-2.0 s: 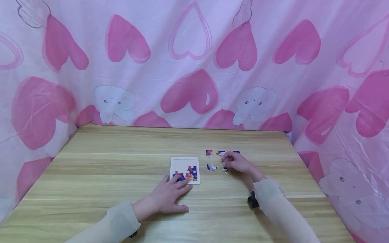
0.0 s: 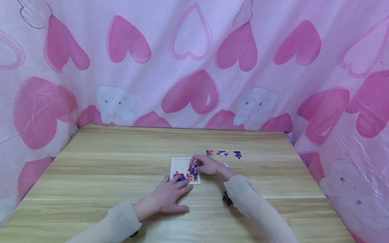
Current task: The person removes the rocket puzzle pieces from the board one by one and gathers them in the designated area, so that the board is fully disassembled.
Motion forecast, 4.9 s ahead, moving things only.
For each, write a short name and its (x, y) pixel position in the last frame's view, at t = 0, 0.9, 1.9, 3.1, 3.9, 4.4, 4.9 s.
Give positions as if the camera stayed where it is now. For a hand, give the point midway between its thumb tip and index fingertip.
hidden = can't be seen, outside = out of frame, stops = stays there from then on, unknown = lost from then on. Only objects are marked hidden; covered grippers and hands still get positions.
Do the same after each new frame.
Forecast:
purple and red puzzle piece: (194, 171) (203, 170) (228, 170) (240, 167) stops
right hand: (193, 168) (205, 168) (231, 169) (243, 165) (237, 163) (216, 164) (199, 163)

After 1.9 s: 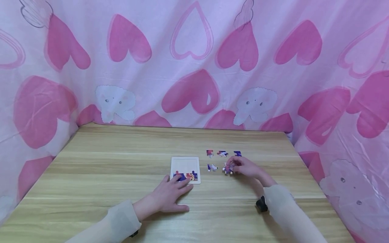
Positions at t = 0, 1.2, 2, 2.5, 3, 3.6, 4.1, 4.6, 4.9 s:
purple and red puzzle piece: (229, 169) (240, 167) stops
right hand: (231, 169) (243, 164) (237, 163) (216, 164) (199, 163) (188, 164) (182, 171) stops

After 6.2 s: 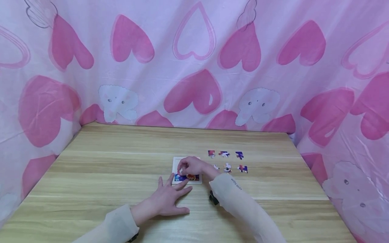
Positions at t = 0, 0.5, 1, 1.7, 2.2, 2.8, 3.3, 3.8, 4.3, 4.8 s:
blue and red corner puzzle piece: (179, 178) (179, 177) (181, 175) (200, 178) (214, 183) stops
right hand: (180, 174) (180, 173) (181, 170) (201, 172) (214, 178) (216, 178) (210, 175) (196, 175) (191, 177) (191, 178)

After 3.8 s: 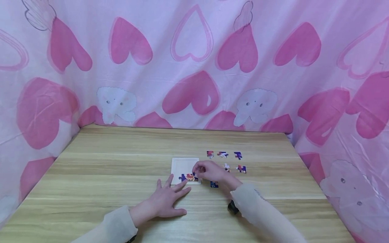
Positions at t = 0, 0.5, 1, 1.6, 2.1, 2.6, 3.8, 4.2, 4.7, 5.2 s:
purple and orange puzzle piece: (185, 178) (185, 178) (186, 177) (185, 177) (186, 177) (186, 177) (186, 177) (189, 176) (206, 180) (223, 180)
left hand: (190, 202) (189, 202) (187, 200) (183, 196) unknown
right hand: (195, 175) (190, 177) (190, 178) (190, 179) (190, 179) (190, 178) (189, 177) (192, 175) (208, 178) (226, 178)

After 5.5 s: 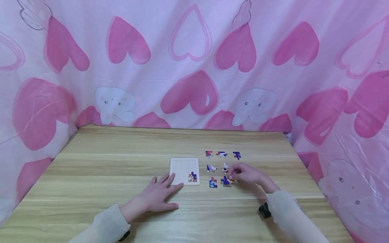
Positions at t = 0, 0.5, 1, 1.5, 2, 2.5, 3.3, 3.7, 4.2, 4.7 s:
yellow and purple corner puzzle piece: (193, 178) (193, 178) (193, 178) (193, 178) (193, 178) (193, 177) (192, 177) (196, 178) (207, 180) (226, 180)
right hand: (231, 178) (232, 179) (220, 177) (202, 178) (194, 176) (192, 178) (194, 177) (198, 177) (210, 179) (227, 178)

